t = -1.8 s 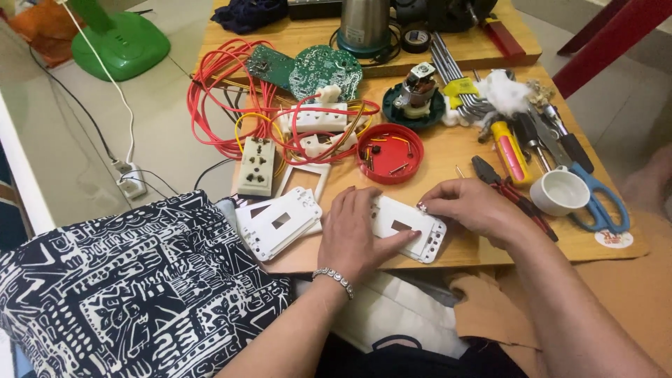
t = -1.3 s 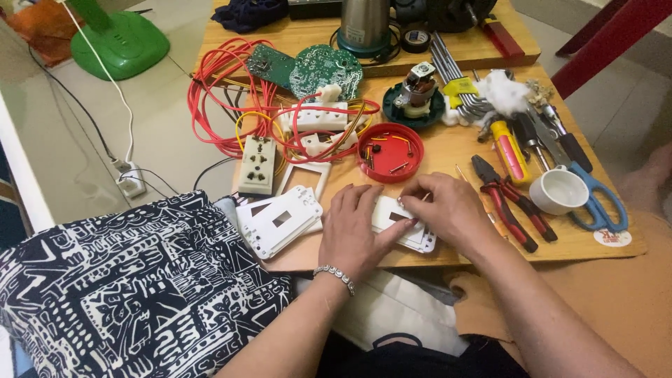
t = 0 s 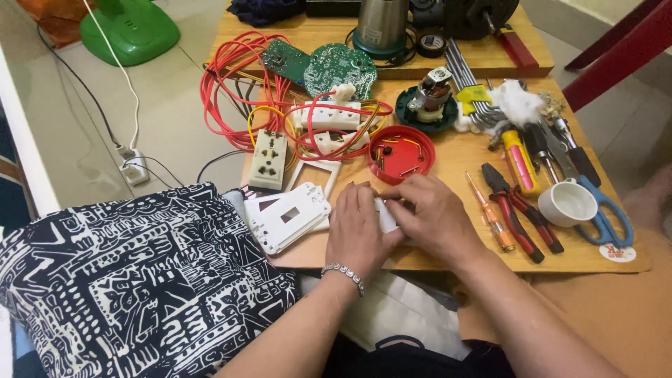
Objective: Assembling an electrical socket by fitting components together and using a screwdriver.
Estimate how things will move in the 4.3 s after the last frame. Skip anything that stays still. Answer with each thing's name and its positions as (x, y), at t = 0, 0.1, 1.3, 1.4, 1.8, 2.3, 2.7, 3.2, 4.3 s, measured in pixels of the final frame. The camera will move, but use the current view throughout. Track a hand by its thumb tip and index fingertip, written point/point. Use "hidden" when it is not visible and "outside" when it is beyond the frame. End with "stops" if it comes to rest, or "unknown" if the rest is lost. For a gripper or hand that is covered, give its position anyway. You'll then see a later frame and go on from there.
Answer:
white socket faceplate: (393, 219) (396, 219) (403, 222) (399, 221) (404, 222) (398, 222) (406, 223) stops
small dirty cotton wad: hidden hidden hidden hidden (411, 204) (385, 202) (433, 207) (429, 202) (395, 203)
right hand: (391, 205)/(387, 199) (398, 208)/(390, 200) (406, 213)/(401, 205) (397, 209)/(393, 205) (419, 209)/(413, 203) (395, 209)/(389, 203) (440, 211)/(432, 204) (435, 206)/(431, 196) (405, 208)/(399, 200)

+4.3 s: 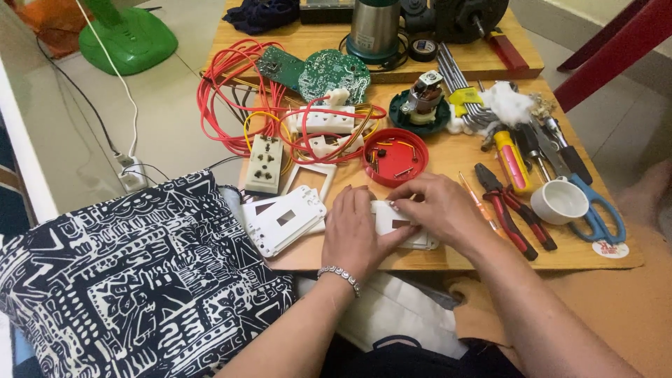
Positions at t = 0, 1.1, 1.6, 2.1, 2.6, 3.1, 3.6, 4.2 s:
small dirty cotton wad: (391, 204) (386, 205) (385, 202) (399, 204) (429, 206) (432, 207) (409, 204) (409, 204)
right hand: (400, 209)/(394, 201) (394, 211)/(389, 203) (393, 205)/(389, 202) (409, 206)/(403, 202) (433, 214)/(428, 207) (436, 207)/(432, 209) (413, 207)/(409, 200) (416, 208)/(409, 201)

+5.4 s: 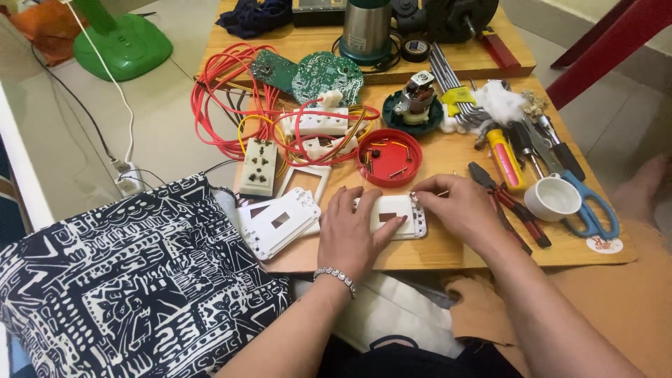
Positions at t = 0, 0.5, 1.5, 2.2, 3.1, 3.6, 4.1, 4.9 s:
small dirty cotton wad: (414, 196) (414, 198) hidden (403, 195) (411, 207) (409, 204) (415, 214) (414, 204)
right hand: (420, 199)/(417, 192) (419, 198)/(416, 193) (414, 199)/(414, 192) (406, 198)/(406, 191) (413, 212)/(413, 206) (411, 209)/(411, 205) (419, 219)/(419, 212) (415, 210)/(418, 205)

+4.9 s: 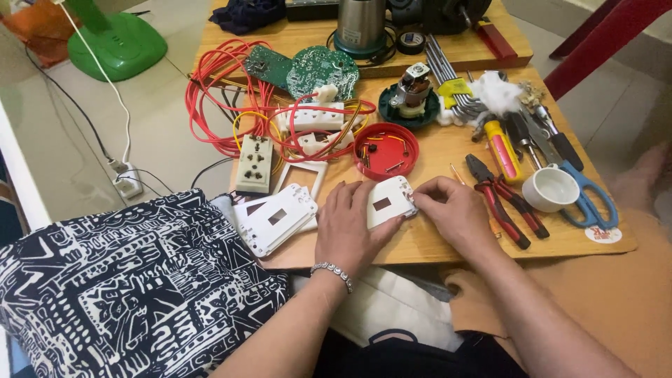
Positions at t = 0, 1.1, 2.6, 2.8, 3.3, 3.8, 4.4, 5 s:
small dirty cotton wad: (411, 196) (417, 189) (414, 193) (403, 205) (393, 213) (414, 193) (407, 187) (396, 177)
right hand: (412, 202)/(415, 197) (421, 192)/(424, 191) (418, 200)/(421, 197) (405, 209)/(409, 206) (397, 215)/(398, 213) (419, 198)/(423, 196) (412, 196)/(412, 188) (399, 184)/(401, 176)

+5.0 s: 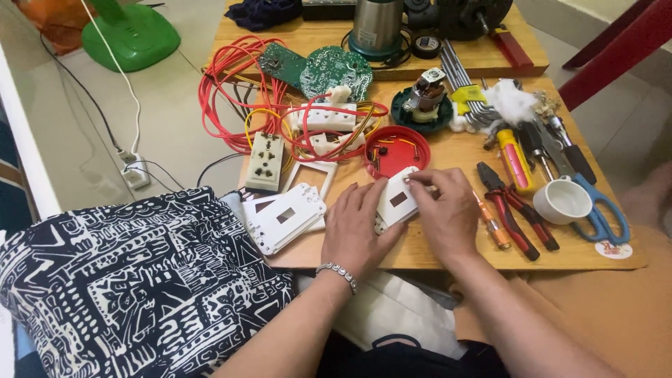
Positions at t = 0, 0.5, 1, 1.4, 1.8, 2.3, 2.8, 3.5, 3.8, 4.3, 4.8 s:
small dirty cotton wad: (407, 180) (404, 180) (387, 211) (378, 198) (387, 208) (388, 213) (387, 210) (387, 214) (404, 205) (414, 204) (411, 203)
right hand: (410, 187)/(412, 179) (407, 186)/(407, 179) (391, 217)/(387, 212) (385, 203)/(382, 197) (394, 213)/(389, 207) (395, 219)/(390, 212) (395, 216)/(390, 208) (394, 221)/(390, 213) (412, 212)/(408, 206) (421, 210)/(417, 204) (416, 211)/(415, 203)

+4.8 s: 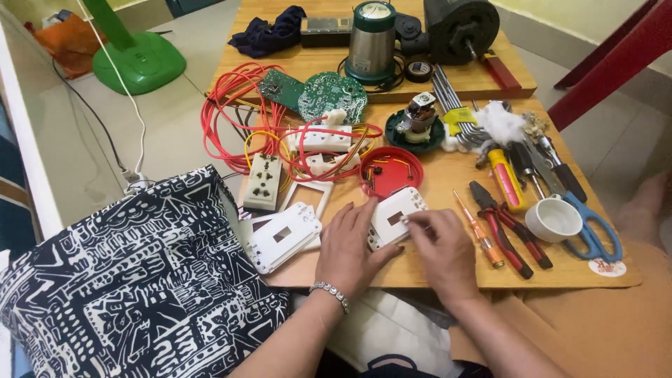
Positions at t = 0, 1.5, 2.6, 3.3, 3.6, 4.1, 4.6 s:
white socket faceplate: (395, 218) (405, 223) (410, 220) (424, 219) (408, 247) (408, 251) (417, 249)
left hand: (400, 249)/(374, 196) (410, 260)/(389, 207) (408, 258)/(387, 206) (406, 250)/(390, 209) (400, 241)/(391, 209) (407, 250)/(387, 212) (418, 279)/(391, 211)
right hand: (410, 228)/(409, 220) (413, 220)/(413, 211) (398, 228)/(394, 219) (417, 216)/(416, 214) (409, 224)/(408, 217) (403, 225)/(401, 220) (415, 222)/(413, 214)

